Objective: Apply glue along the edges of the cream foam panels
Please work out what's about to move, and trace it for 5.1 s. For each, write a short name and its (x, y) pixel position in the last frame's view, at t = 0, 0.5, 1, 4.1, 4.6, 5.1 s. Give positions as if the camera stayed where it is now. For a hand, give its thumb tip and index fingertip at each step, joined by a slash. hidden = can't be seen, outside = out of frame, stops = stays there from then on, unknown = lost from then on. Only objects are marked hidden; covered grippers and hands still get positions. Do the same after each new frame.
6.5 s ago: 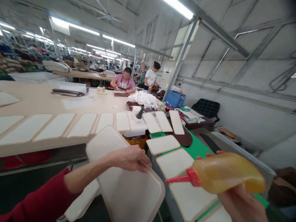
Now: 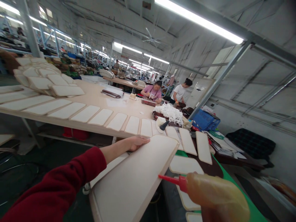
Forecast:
cream foam panel: (136, 179) (139, 178) (139, 175) hidden (162, 163) (144, 166)
glue squeeze bottle with red nozzle: (214, 195) (210, 199) (206, 203) hidden hidden (255, 206)

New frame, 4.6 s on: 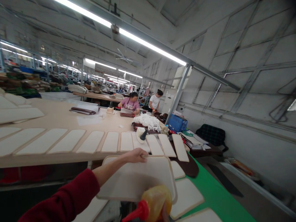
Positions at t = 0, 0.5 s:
cream foam panel: (136, 179) (115, 188)
left hand: (147, 164)/(143, 162) (130, 167)/(127, 168)

